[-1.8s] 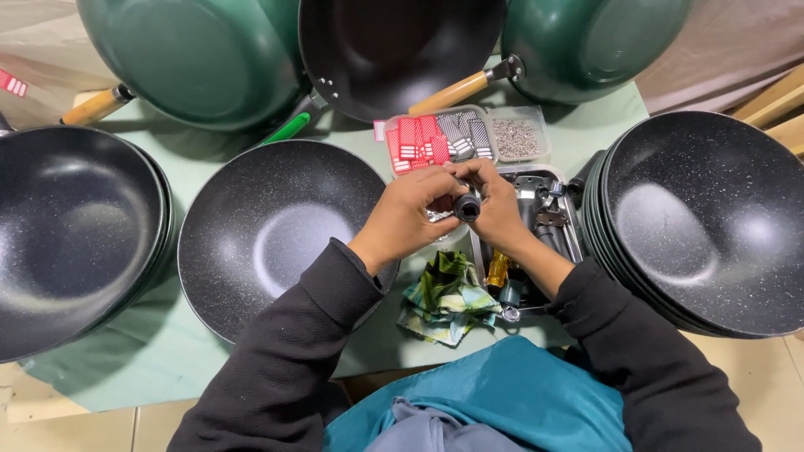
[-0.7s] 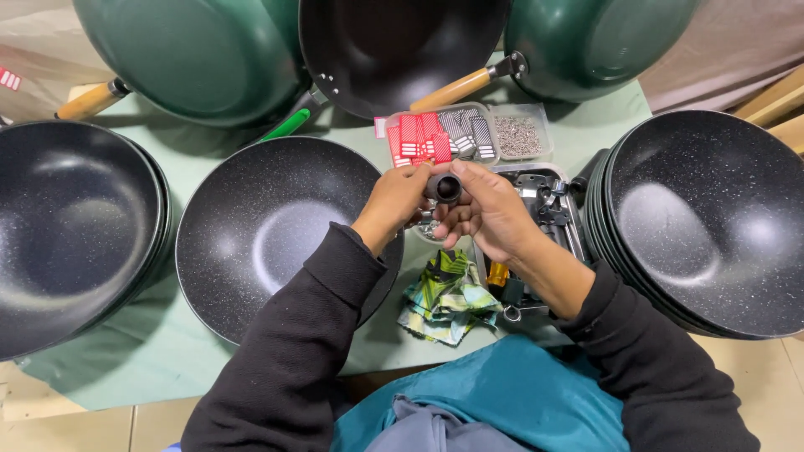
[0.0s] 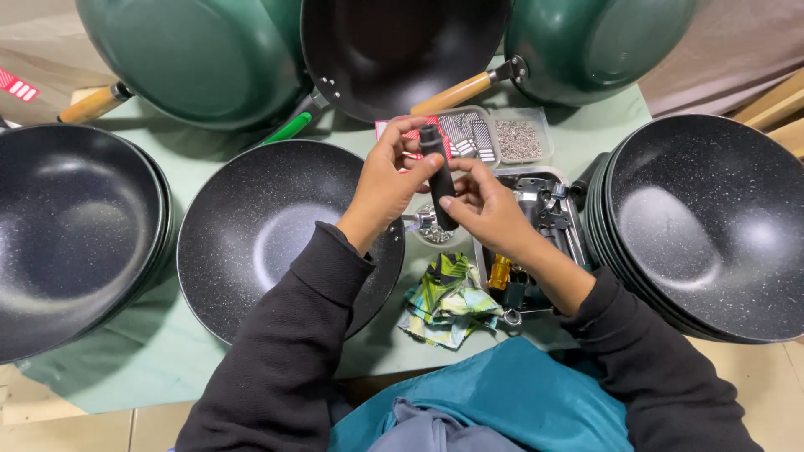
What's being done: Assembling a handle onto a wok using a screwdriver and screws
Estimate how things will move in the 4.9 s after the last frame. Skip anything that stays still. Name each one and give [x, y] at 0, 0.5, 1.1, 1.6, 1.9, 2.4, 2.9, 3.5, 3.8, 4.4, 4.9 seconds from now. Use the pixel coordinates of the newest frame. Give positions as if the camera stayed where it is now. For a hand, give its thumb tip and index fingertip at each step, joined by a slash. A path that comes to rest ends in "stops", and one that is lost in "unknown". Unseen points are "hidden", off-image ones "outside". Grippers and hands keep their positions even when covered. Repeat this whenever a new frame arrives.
black cylindrical wok handle: [438, 177] [456, 186] [455, 195] [456, 191] [483, 179] [470, 198] [472, 208] [462, 215] stops
left hand: [440, 156]/[423, 123] [429, 226]/[427, 196] [424, 230]/[423, 206] [421, 227]/[417, 211] [424, 227]/[421, 211] [422, 226]/[421, 210] [421, 225]/[420, 211] [421, 233]/[419, 214] [422, 232]/[423, 209] [424, 230]/[423, 211] [424, 230]/[420, 216]
right hand: [444, 200]/[451, 163] [447, 213]/[451, 196] [435, 218]/[442, 206] [438, 214]/[446, 202] [457, 193]/[463, 172] [460, 211]/[457, 187] [464, 220]/[460, 197] [457, 230]/[455, 206] [457, 231]/[453, 207] [460, 233]/[455, 208] [465, 230]/[460, 206]

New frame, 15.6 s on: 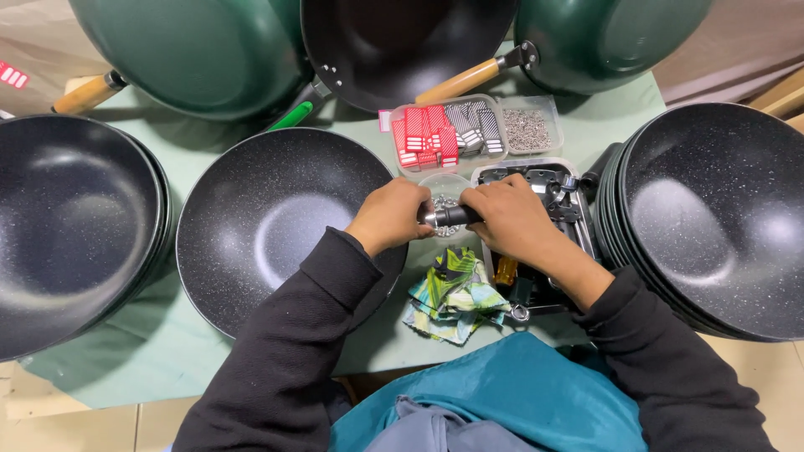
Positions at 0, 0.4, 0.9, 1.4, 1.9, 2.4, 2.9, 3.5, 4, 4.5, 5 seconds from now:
long eye bolt with dark green end cap: hidden hidden hidden [546, 255] [546, 255] [546, 255] [546, 255] [546, 255] [544, 247] [542, 239] [540, 231]
right hand: [475, 226]/[468, 206] [459, 231]/[454, 206] [479, 209]/[481, 188] [538, 177]/[537, 168] [559, 196]/[558, 197] [545, 179]/[541, 179] [539, 197]/[532, 192] [538, 210]/[541, 206] [530, 239]/[537, 236] [533, 232]/[538, 237] [541, 226]/[545, 234]

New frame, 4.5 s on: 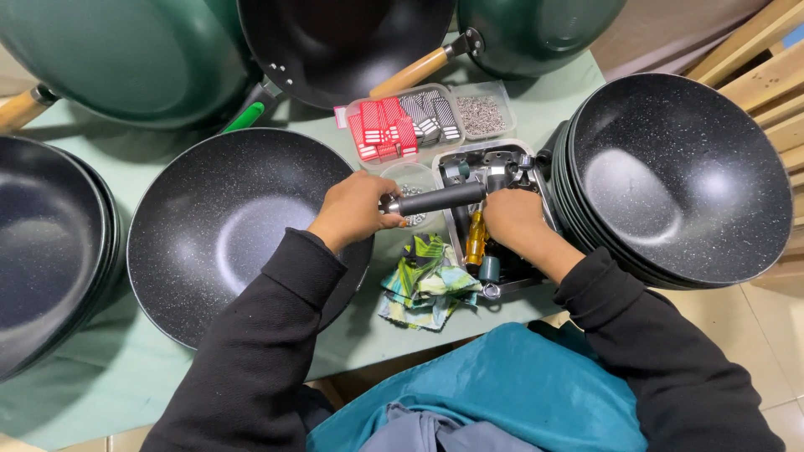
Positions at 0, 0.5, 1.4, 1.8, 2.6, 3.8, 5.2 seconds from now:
long eye bolt with dark green end cap: [505, 220] [502, 213] [518, 142] [511, 141] [483, 124] [466, 146] [442, 152]
left hand: [397, 222]/[395, 199] [398, 222]/[397, 200] [400, 222]/[397, 200] [400, 222]/[397, 199] [399, 223]/[395, 201] [399, 224]/[395, 202] [403, 196]/[395, 200]
right hand: [497, 215]/[503, 219] [503, 207]/[508, 215] [530, 120]/[521, 123] [532, 113]/[520, 113] [463, 123]/[468, 103] [446, 149]/[484, 93] [431, 150]/[436, 137]

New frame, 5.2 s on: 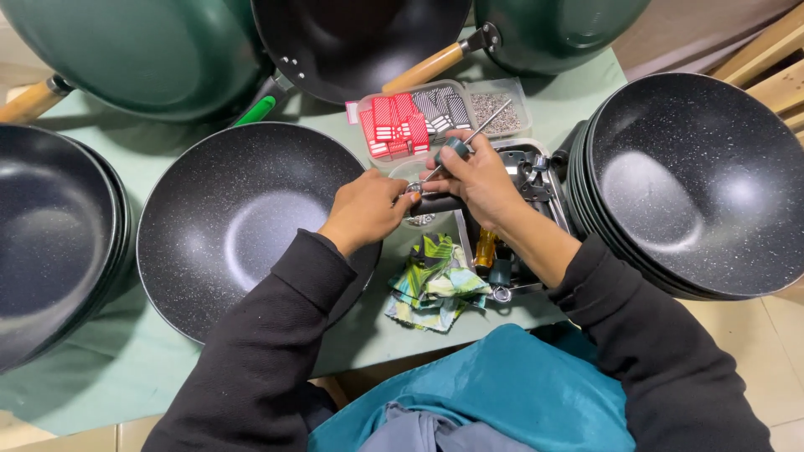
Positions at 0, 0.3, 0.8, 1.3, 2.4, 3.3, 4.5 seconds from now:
long eye bolt with dark green end cap: [456, 149] [435, 158] [428, 156] [435, 147] [429, 155] [451, 147] [440, 152]
right hand: [445, 147]/[450, 134] [435, 158]/[429, 141] [414, 164]/[419, 149] [437, 140]/[435, 139] [414, 180]/[434, 129] [428, 169]/[436, 144] [414, 182]/[428, 146]

